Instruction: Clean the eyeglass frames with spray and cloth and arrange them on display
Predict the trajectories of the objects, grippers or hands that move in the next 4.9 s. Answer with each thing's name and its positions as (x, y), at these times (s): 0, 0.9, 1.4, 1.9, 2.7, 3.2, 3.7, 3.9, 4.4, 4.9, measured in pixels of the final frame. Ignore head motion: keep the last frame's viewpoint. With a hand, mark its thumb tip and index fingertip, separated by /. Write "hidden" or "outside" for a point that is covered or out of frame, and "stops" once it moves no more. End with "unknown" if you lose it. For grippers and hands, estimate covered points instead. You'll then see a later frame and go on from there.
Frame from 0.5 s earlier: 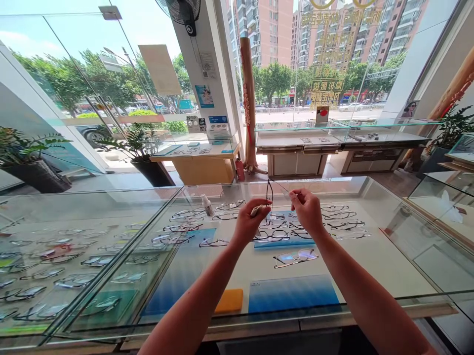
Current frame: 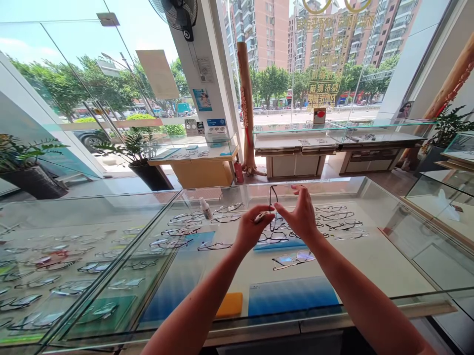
dark thin-rimmed eyeglasses: (273, 207) (263, 204) (274, 205) (284, 198) (285, 199) (286, 197) (280, 203) (275, 206) (274, 208) (279, 201)
beige cleaning cloth: (258, 217) (254, 214) (261, 214) (265, 233) stops
small spray bottle: (206, 208) (206, 208) (206, 208) (206, 208) (205, 204) (227, 189) (246, 208) (247, 210) (250, 210) (250, 200)
left hand: (276, 215)/(273, 211) (270, 210)/(265, 205) (278, 218)/(264, 208) (268, 219)/(265, 204) (224, 206)/(211, 200) (240, 196)/(217, 176) (241, 195)/(253, 207) (243, 196)/(253, 209) (251, 200)/(255, 208) (259, 205)/(261, 215)
right hand: (278, 204)/(290, 189) (276, 208)/(272, 202) (271, 207)/(267, 210) (281, 199)/(277, 201) (283, 199)/(280, 200) (284, 197)/(280, 200) (277, 203)/(274, 208) (273, 208)/(269, 213) (272, 209)/(268, 213) (280, 200)/(277, 203)

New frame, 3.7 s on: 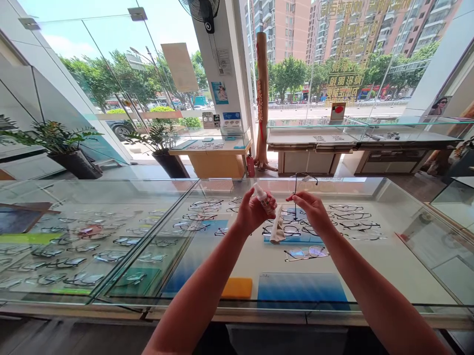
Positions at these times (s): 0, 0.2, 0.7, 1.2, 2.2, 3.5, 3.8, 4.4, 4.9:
dark thin-rimmed eyeglasses: (295, 197) (290, 200) (289, 201) (295, 194) (310, 185) (300, 189) (299, 190) (297, 196) (294, 195)
beige cleaning cloth: (277, 226) (277, 226) (277, 226) (277, 226) (277, 226) (282, 211) (284, 214) (284, 218) (288, 220)
small spray bottle: (263, 198) (264, 201) (266, 201) (266, 192) (265, 182) (270, 187) stops
left hand: (258, 186)/(269, 199) (260, 187)/(267, 201) (267, 192)/(270, 200) (274, 197)/(275, 207) (269, 186)/(264, 179) (282, 197)/(288, 200) (285, 201)/(291, 200) (292, 210)/(292, 206) (294, 213)/(296, 210)
right hand: (293, 197)/(288, 201) (288, 201)/(284, 206) (288, 201)/(283, 206) (296, 193)/(292, 197) (312, 182)/(308, 183) (303, 190)/(299, 192) (300, 192)/(295, 194) (297, 194)/(292, 196) (296, 195)/(291, 197)

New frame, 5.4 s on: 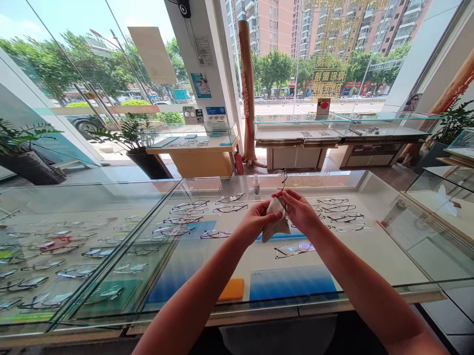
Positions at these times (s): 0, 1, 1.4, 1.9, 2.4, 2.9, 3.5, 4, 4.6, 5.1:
dark thin-rimmed eyeglasses: (283, 193) (277, 196) (277, 197) (283, 197) (278, 197) (282, 196) (285, 194) (268, 201) stops
beige cleaning cloth: (276, 221) (270, 216) (270, 220) (278, 222) (270, 222) (276, 218) (269, 217) (258, 214) stops
left hand: (282, 214)/(285, 205) (280, 205)/(278, 200) (273, 201)/(277, 201) (286, 213)/(286, 208) (275, 202)/(279, 203) (286, 211)/(284, 208) (266, 194)/(273, 203) (251, 188)/(256, 198) (255, 198)/(253, 198) (260, 192)/(254, 189)
right hand: (283, 192)/(279, 194) (278, 199)/(277, 201) (277, 201)/(276, 204) (282, 195)/(281, 199) (278, 200)/(280, 208) (282, 196)/(284, 200) (283, 194)/(283, 198) (270, 209)/(272, 213) stops

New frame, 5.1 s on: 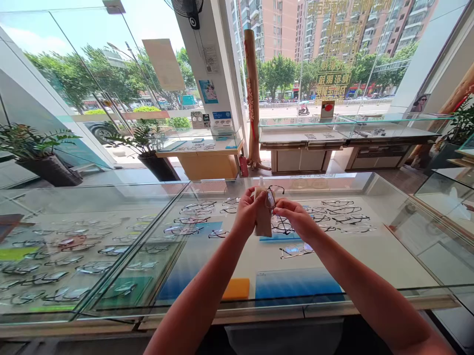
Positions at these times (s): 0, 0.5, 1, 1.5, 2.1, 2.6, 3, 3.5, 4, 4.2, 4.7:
dark thin-rimmed eyeglasses: (271, 203) (274, 202) (273, 203) (276, 201) (276, 206) (274, 205) (275, 206) (275, 203) (281, 199) (272, 206) (267, 206)
beige cleaning cloth: (262, 213) (267, 215) (267, 210) (270, 213) (268, 212) (271, 212) (269, 214) (266, 209) (265, 205) (268, 206) (250, 193)
left hand: (266, 193)/(260, 190) (273, 198)/(274, 197) (269, 196)/(268, 194) (275, 202)/(277, 196) (275, 203)/(271, 201) (265, 194)/(268, 198) (280, 206)/(272, 200) (251, 184)/(258, 190) (254, 186)/(267, 182) (257, 189)/(267, 181) (235, 178)/(245, 172)

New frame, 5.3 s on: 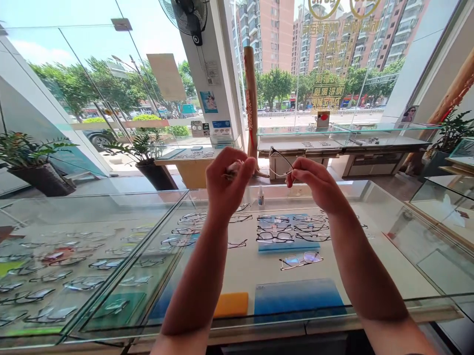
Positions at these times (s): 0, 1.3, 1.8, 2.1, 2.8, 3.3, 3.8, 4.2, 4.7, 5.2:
dark thin-rimmed eyeglasses: (265, 166) (269, 160) (272, 158) (276, 157) (275, 159) (274, 159) (277, 160) (277, 160) (272, 158) (269, 156)
beige cleaning cloth: (233, 173) (226, 180) (231, 181) (233, 181) (230, 180) (230, 180) (236, 178) (239, 176) (235, 183) (231, 181)
left hand: (259, 163)/(251, 166) (260, 168)/(231, 152) (263, 169)/(236, 150) (262, 170)/(237, 148) (262, 170)/(237, 150) (262, 169)/(234, 150) (264, 170)/(244, 150) (265, 170)/(247, 152) (265, 170)/(233, 155) (261, 165)/(232, 146)
right hand: (291, 173)/(294, 181) (294, 174)/(308, 150) (296, 172)/(312, 149) (297, 173)/(314, 149) (294, 180)/(317, 154) (293, 178)/(315, 153) (295, 178)/(317, 152) (292, 179)/(315, 154) (297, 172)/(310, 147) (295, 174)/(309, 147)

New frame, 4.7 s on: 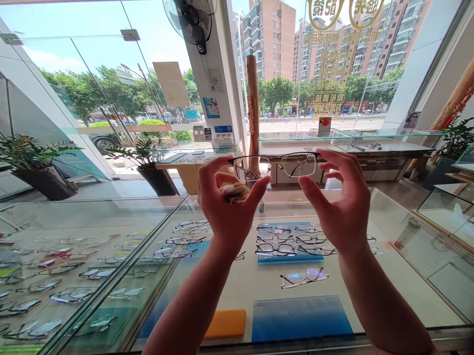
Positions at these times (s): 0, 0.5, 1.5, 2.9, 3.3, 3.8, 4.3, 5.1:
dark thin-rimmed eyeglasses: (275, 166) (271, 163) (266, 163) (274, 170) (274, 170) (292, 179) (283, 182) (241, 221)
beige cleaning cloth: (234, 192) (230, 190) (227, 192) (231, 195) (231, 193) (270, 228) (268, 239) (82, 205)
left hand: (267, 179)/(232, 162) (263, 173)/(232, 152) (259, 179)/(229, 149) (271, 181)/(234, 157) (263, 176)/(236, 156) (271, 174)/(272, 181) (279, 183)/(276, 198) outside
right hand: (302, 181)/(316, 154) (300, 184)/(316, 154) (306, 176)/(307, 154) (320, 167)/(314, 162) (324, 167)/(313, 162) (290, 185)/(285, 182) (289, 194)/(283, 195) (250, 228)/(249, 230)

